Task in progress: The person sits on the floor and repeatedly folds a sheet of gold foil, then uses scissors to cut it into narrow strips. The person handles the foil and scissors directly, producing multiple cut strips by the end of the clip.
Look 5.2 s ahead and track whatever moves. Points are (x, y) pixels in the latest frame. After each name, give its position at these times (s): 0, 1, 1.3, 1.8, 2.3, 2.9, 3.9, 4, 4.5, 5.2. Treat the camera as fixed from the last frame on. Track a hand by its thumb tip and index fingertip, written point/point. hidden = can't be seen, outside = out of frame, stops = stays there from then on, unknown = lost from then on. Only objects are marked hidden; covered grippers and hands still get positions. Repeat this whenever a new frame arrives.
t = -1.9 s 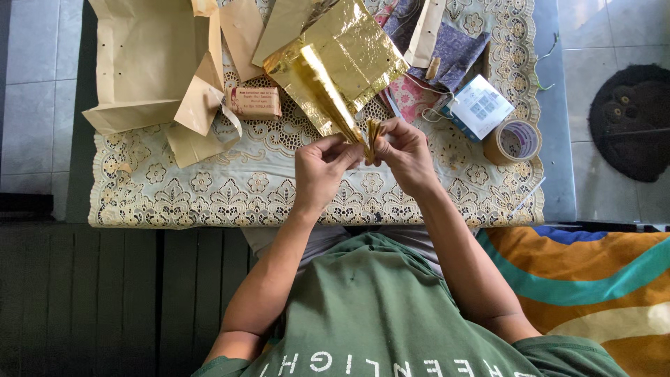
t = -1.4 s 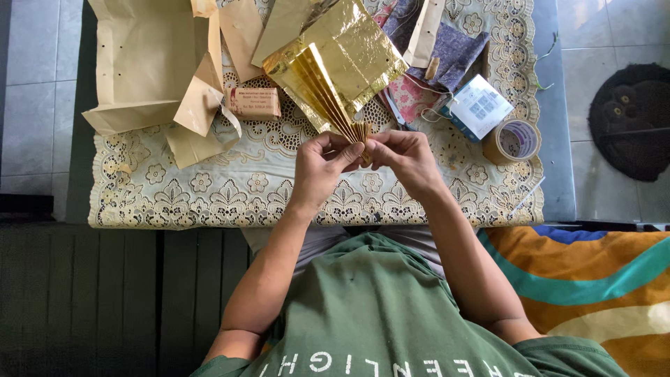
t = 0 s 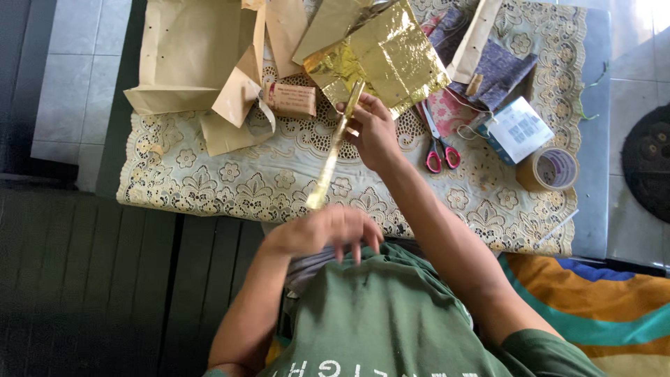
pleated gold foil strip: (336, 145) (400, 171) (425, 179) (434, 164) (435, 158) (437, 156) (424, 168) (423, 169) (421, 176) (422, 176)
small brown paper-wrapped box: (290, 99) (348, 128) (378, 157) (379, 153) (377, 155) (377, 159) (377, 165) stops
left hand: (357, 228)/(374, 235) (362, 145)/(336, 115) (400, 170)/(366, 139) (403, 167)/(371, 124) (383, 150)/(368, 109) (388, 162)/(369, 133) (371, 153)/(364, 149) (369, 154)/(362, 153) (363, 161)/(359, 160) (363, 160)/(359, 158)
right hand: (356, 108)/(354, 98) (391, 114)/(385, 106) (401, 125)/(397, 115) (395, 127)/(392, 116) (393, 127)/(387, 112) (387, 129)/(389, 110) (398, 160)/(393, 156) (399, 160)/(393, 154) (396, 166)/(394, 160) (397, 164)/(397, 153)

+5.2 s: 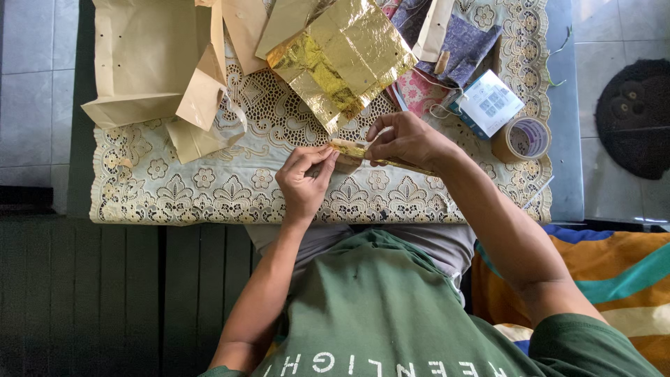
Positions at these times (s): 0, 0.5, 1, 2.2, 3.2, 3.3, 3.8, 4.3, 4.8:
pleated gold foil strip: (396, 163) (396, 163) (396, 162) (396, 157) (406, 142) (406, 142) (406, 144) (402, 147) (401, 149)
left hand: (335, 154)/(330, 152) (338, 152)/(331, 138) (337, 152)/(333, 137) (339, 149)/(331, 131) (336, 147)/(345, 123) (337, 146)/(342, 122) (333, 150)/(344, 122) (334, 148)/(336, 117) (329, 151)/(343, 119)
right hand: (371, 154)/(370, 143) (368, 155)/(366, 144) (366, 152)/(361, 145) (359, 147)/(366, 149) (359, 144)/(367, 141) (360, 144)/(365, 140) (362, 146)/(358, 140) (365, 148)/(362, 137) (373, 156)/(360, 141)

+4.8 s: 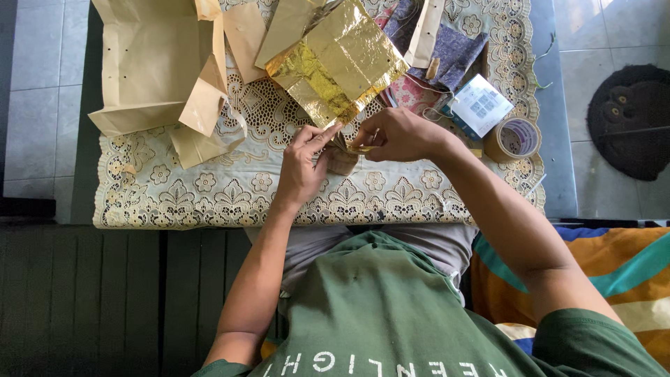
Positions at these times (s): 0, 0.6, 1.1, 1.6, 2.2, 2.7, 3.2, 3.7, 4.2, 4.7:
pleated gold foil strip: (398, 150) (399, 154) (395, 163) (395, 162) (447, 193) (442, 192) (432, 134) (457, 111) (476, 132) (474, 135)
scissors with pink and black handles: (405, 150) (405, 150) (405, 150) (405, 150) (405, 150) (405, 150) (416, 153) (444, 192) (437, 174) (436, 178)
left hand: (327, 154)/(340, 121) (338, 149)/(327, 121) (334, 141)/(329, 132) (334, 141)/(326, 129) (395, 196)/(389, 189) (389, 196)/(383, 194) (368, 163)/(364, 169) (392, 138)/(388, 147) (413, 150)/(410, 157) (411, 152)/(408, 156)
right hand: (370, 157)/(357, 143) (373, 153)/(365, 138) (366, 151)/(362, 141) (365, 150)/(364, 140) (406, 196)/(414, 172) (483, 120)/(478, 117) (410, 148)/(420, 130) (432, 215)/(424, 197) (421, 193)/(424, 187) (419, 195)/(425, 193)

